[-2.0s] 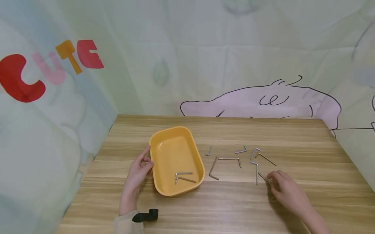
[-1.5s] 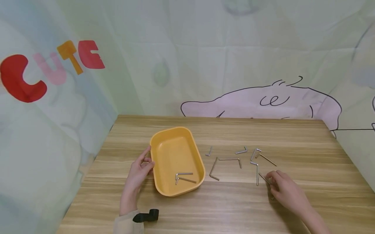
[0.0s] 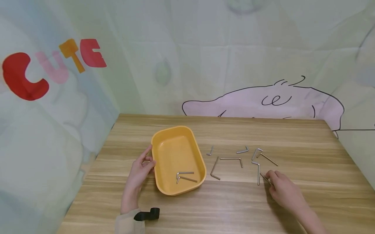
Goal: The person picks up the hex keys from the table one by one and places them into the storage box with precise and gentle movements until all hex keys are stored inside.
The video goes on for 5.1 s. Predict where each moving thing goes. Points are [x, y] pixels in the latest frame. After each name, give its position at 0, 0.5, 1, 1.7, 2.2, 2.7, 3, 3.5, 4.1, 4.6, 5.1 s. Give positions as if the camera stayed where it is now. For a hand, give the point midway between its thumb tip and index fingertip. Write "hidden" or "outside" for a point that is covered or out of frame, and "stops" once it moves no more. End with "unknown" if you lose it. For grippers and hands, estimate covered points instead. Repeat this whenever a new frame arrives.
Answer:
bronze L-shaped hex key: [270, 181] [270, 181] [270, 181] [270, 180] [269, 179] [267, 177] [265, 175] [262, 174] [257, 172] [253, 171] [247, 168]
right hand: [261, 181] [261, 181] [262, 181] [262, 180] [260, 178] [258, 175] [255, 174] [252, 171] [248, 170] [244, 170] [239, 167]

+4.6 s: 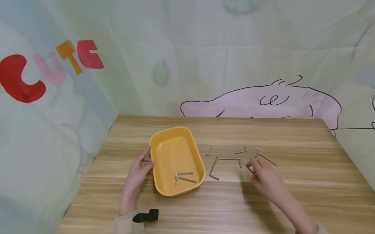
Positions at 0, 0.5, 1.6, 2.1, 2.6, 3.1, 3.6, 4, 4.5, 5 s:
bronze L-shaped hex key: [251, 171] [246, 167] [227, 163] [220, 163] [213, 162] [206, 162] [201, 159] [196, 157] [191, 154] [185, 156]
right hand: [243, 170] [238, 167] [219, 162] [211, 162] [206, 161] [198, 160] [194, 158] [190, 156] [184, 153] [178, 155]

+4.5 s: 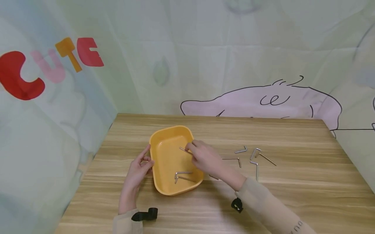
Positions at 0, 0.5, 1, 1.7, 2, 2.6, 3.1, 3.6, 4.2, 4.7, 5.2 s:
bronze L-shaped hex key: [190, 153] [184, 156] [183, 159] [183, 163] stops
right hand: [184, 152] [177, 154] [177, 158] [176, 161] [176, 162] [174, 161] [174, 160] [176, 159] [178, 158] [181, 159] [184, 161]

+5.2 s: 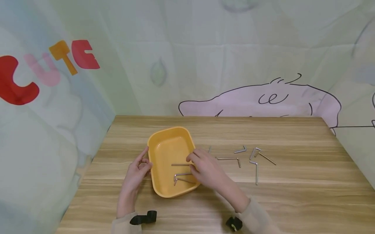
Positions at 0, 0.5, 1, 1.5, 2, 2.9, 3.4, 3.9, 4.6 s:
right hand: [183, 162] [189, 161] [198, 160] [210, 159] [220, 156] [238, 155] [248, 155] [255, 155] [257, 155]

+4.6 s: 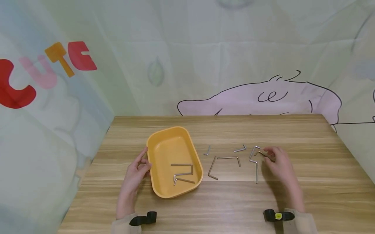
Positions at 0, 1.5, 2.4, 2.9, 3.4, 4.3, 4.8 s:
bronze L-shaped hex key: [264, 155] [265, 153] [265, 155] [265, 155] [265, 153] [250, 155] [238, 153]
right hand: [257, 153] [257, 154] [257, 156] [257, 156] [256, 154] [243, 156] [232, 153]

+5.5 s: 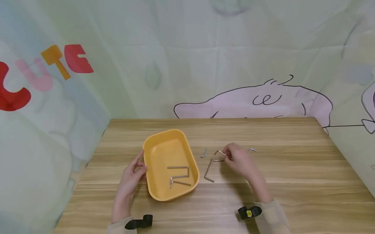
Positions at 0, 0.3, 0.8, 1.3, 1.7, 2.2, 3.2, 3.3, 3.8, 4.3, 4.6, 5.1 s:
bronze L-shaped hex key: [224, 154] [218, 154] [210, 153] [203, 152] [199, 150] [192, 150] [172, 155] [171, 155] [169, 157] [169, 159] [171, 160] [172, 163]
right hand: [218, 155] [212, 155] [205, 154] [199, 153] [196, 151] [188, 150] [169, 154] [168, 154] [166, 156] [165, 158] stops

